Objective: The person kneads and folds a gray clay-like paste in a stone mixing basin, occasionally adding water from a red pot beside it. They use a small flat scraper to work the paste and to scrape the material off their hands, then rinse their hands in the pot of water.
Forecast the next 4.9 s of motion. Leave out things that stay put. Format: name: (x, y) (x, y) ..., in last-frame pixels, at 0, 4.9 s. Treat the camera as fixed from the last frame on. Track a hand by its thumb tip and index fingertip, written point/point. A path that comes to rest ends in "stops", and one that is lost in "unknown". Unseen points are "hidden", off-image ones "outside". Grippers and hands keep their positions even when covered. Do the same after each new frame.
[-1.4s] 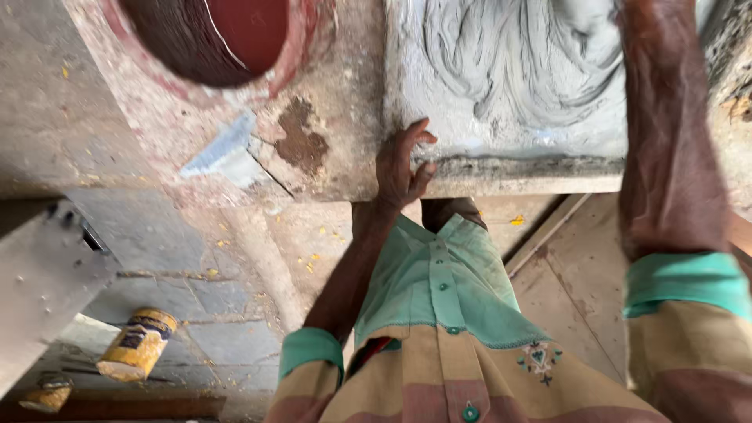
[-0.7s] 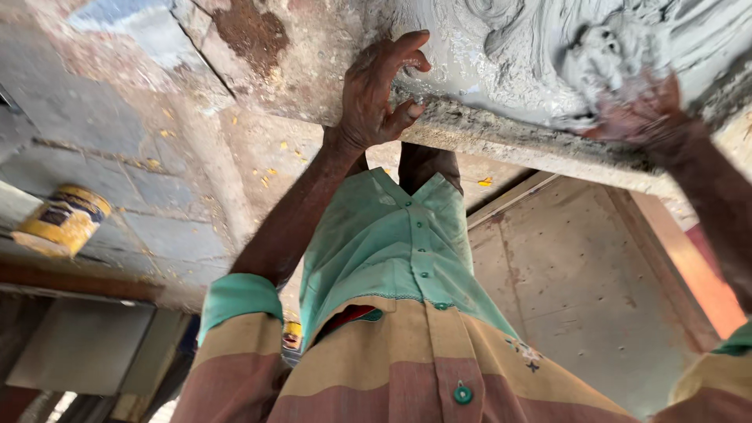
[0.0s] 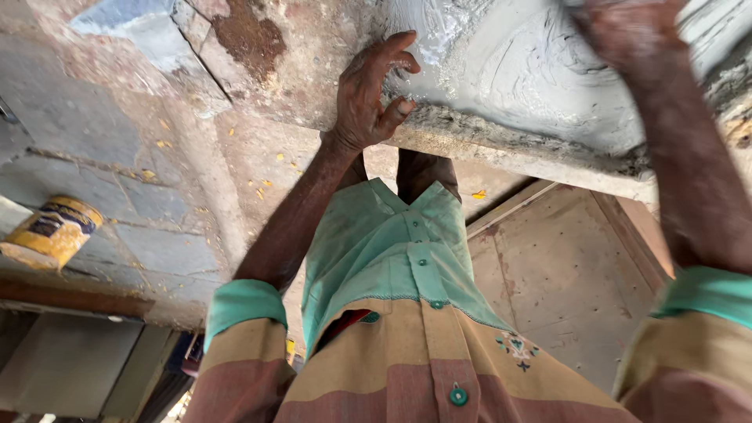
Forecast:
gray clay-like paste: (564, 53) outside
right hand: (592, 13)/outside outside

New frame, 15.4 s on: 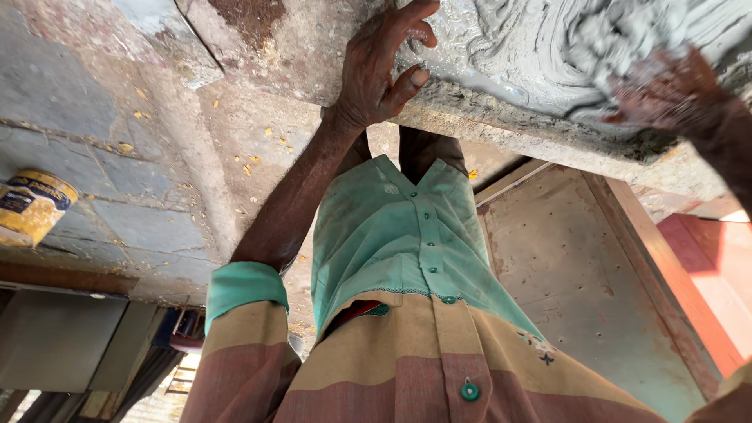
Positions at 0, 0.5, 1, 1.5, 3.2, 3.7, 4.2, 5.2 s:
gray clay-like paste: (593, 47) (569, 19) (617, 12) outside outside outside outside outside
left hand: (425, 77)/(430, 8) (401, 76)/outside (397, 63)/outside (434, 59)/outside outside (295, 18)/outside outside outside
right hand: outside outside/(484, 22) outside outside outside outside outside outside

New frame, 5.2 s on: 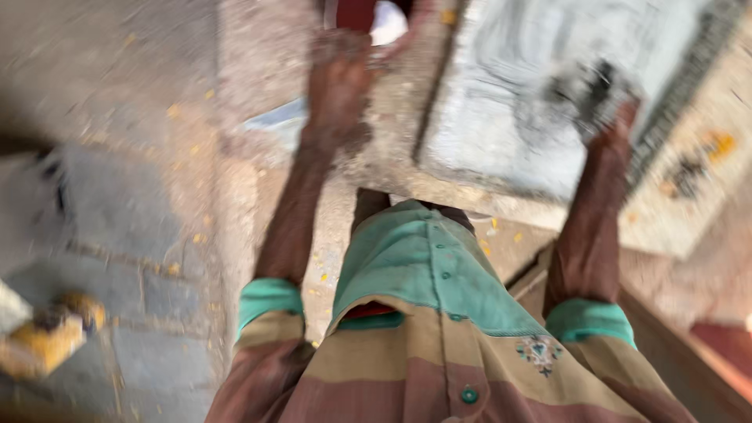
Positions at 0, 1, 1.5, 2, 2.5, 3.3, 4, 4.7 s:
gray clay-like paste: (576, 82) (553, 110) (547, 94) (546, 100) (547, 85) (547, 111) (546, 93) (551, 105)
flat triangular metal scraper: (280, 121) (280, 121) (280, 121) (280, 121) (280, 121) (280, 121) (281, 122) (543, 175)
left hand: (373, 97)/(374, 51) (362, 103)/(345, 79) (258, 164)/(283, 139) (302, 148)/(308, 138) (331, 141)/(275, 135) (326, 155)/(261, 139) (304, 141)/(265, 128) (489, 208)/(499, 173)
right hand: (636, 57)/(613, 60) (618, 80)/(595, 80) (596, 66)/(574, 68) (596, 80)/(573, 79) (599, 79)/(573, 76) (598, 105)/(577, 110) (591, 80)/(575, 79) (675, 65)/(638, 45)

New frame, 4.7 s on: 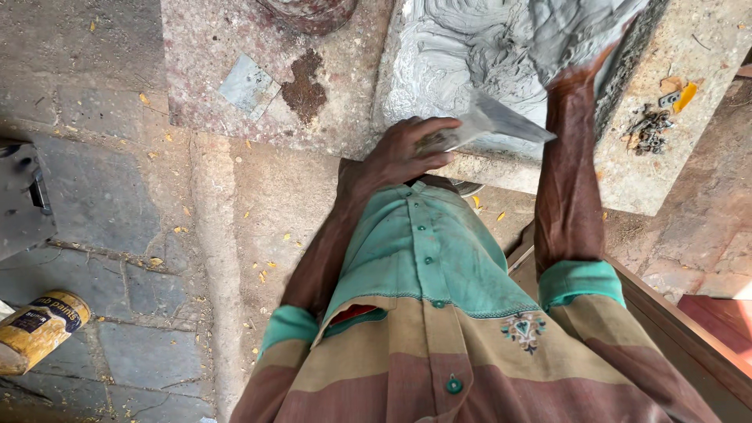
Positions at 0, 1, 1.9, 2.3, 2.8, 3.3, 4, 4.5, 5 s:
gray clay-like paste: (505, 53) (489, 46) (512, 41) stops
flat triangular metal scraper: (493, 120) (488, 136) (512, 152) (518, 166) (527, 177) (533, 147) (505, 68) (459, 129) (459, 145)
left hand: (447, 165)/(455, 129) (454, 152)/(465, 129) (457, 152)/(478, 130) (467, 161)/(490, 139) (467, 168)/(494, 144) (469, 141)/(490, 120) (460, 90)/(474, 68) (438, 146)/(448, 131) (424, 154)/(433, 140)
right hand: (631, 1)/outside (581, 48)/(501, 14) (606, 77)/(518, 17) (627, 117)/(546, 34) (581, 147)/(555, 110) (551, 135)/(545, 128) (576, 133)/(547, 92) (649, 66)/outside (574, 105)/(545, 58)

